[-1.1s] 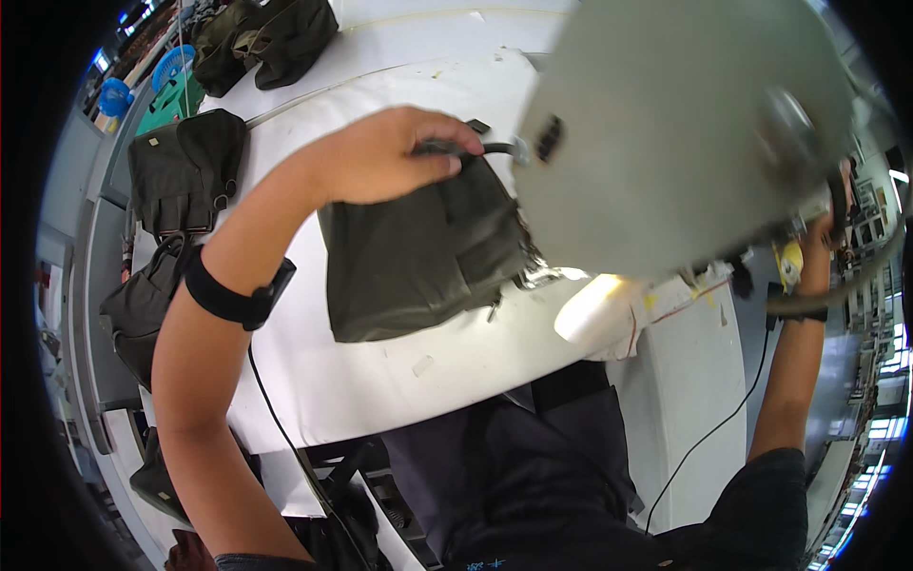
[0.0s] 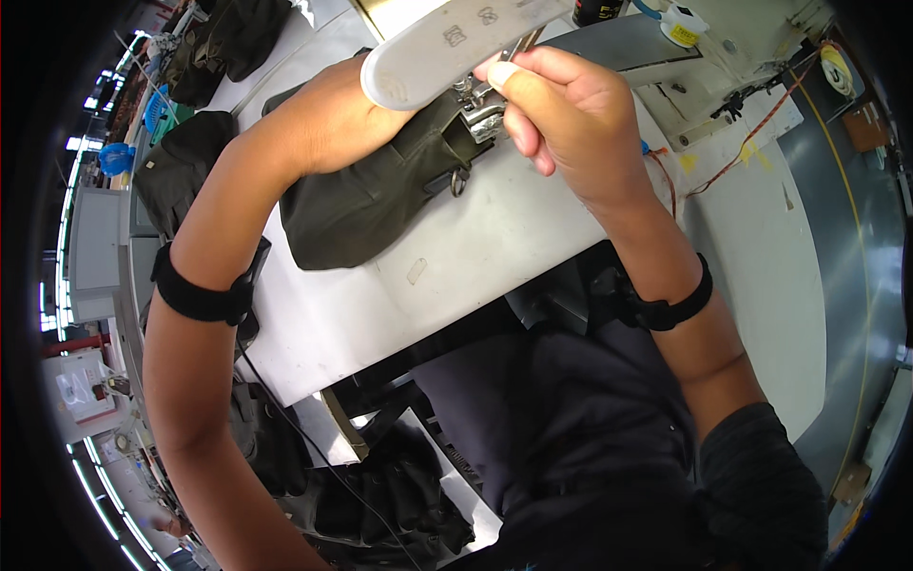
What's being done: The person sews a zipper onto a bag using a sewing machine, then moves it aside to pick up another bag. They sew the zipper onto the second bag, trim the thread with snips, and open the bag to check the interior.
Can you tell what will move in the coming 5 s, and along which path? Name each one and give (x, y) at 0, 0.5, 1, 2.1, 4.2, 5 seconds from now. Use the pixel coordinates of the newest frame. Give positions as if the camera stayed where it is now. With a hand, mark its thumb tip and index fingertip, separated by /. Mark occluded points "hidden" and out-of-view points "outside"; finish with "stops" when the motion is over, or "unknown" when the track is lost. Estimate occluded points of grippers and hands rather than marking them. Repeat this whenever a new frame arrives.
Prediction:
dark olive zippered bag: (371, 186) (457, 275) (486, 269) (476, 277) (464, 257) (468, 253)
left hand: (440, 80)/(436, 67) (434, 135)/(437, 157) (449, 153)/(447, 160) (457, 161)/(443, 153) (467, 149)/(449, 100) (469, 141)/(477, 76)
right hand: (495, 74)/(483, 93) (498, 88)/(489, 85) (520, 158)/(503, 149) (513, 166)/(471, 156) (513, 103)/(516, 93) (516, 100)/(520, 94)

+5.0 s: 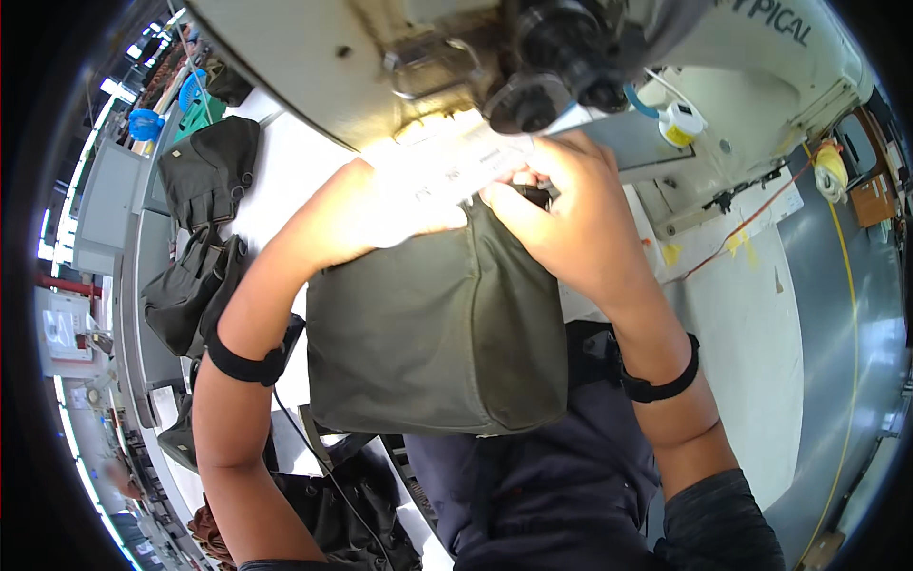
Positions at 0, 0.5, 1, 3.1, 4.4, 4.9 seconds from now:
dark olive zippered bag: (439, 317) (377, 275) (358, 255) (360, 222) (362, 215) (352, 224)
left hand: (457, 217)/(475, 156) (390, 158)/(406, 112) (440, 275)/(444, 216) (420, 249)/(456, 208) (438, 252)/(461, 211) (445, 253)/(441, 209)
right hand: (503, 188)/(508, 182) (473, 262)/(489, 226) (471, 248)/(466, 236) unknown

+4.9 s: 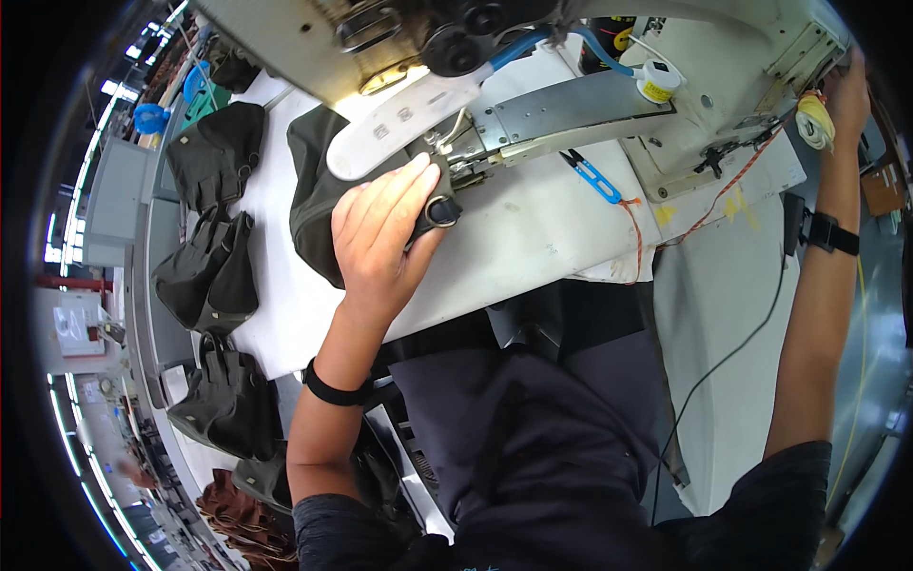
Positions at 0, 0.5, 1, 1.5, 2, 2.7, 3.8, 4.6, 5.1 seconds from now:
dark olive zippered bag: (349, 186) (362, 186) (349, 183) (373, 189) (369, 212) (362, 209) (366, 207) (367, 197) (372, 193)
left hand: (439, 212)/(432, 169) (436, 211)/(431, 165) (441, 215)/(437, 171) (437, 222)/(431, 186) (438, 233)/(432, 186) (443, 209)/(430, 173) (442, 198)/(431, 195) (430, 168)/(422, 158) (439, 244)/(448, 195)

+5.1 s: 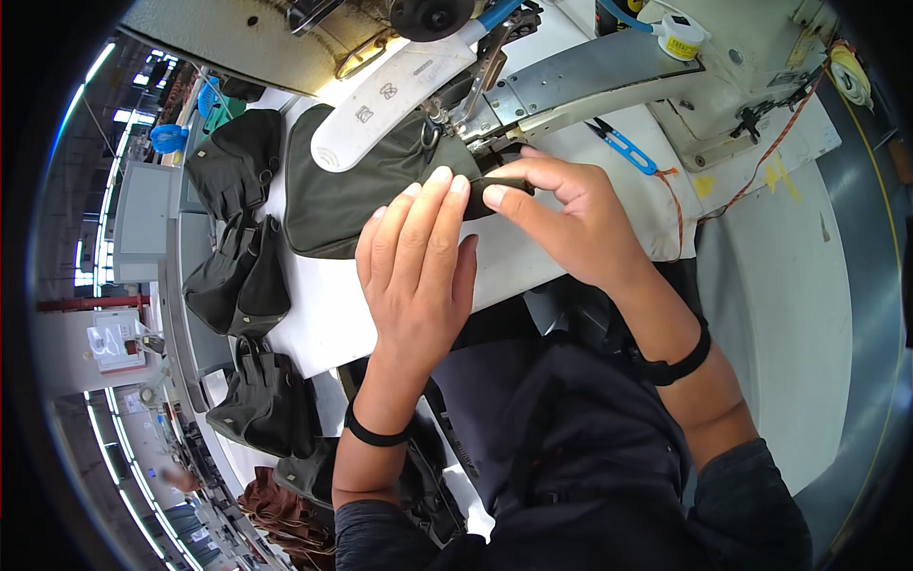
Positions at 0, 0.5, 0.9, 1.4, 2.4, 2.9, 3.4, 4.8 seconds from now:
dark olive zippered bag: (382, 188) (385, 189) (386, 181) (379, 168) (388, 167) (384, 158) stops
left hand: (460, 235)/(461, 183) (466, 224)/(463, 182) (463, 211)/(463, 165) (451, 205)/(459, 166) (443, 214)/(460, 153) (438, 209)/(462, 150) (435, 197)/(460, 150) (438, 192)/(459, 151)
right hand: (491, 201)/(481, 184) (488, 191)/(475, 175) (492, 165)/(473, 162) (492, 167)/(483, 174) (494, 152)/(478, 162) (494, 143)/(487, 161) (537, 111)/(520, 107) (508, 141)/(487, 124)

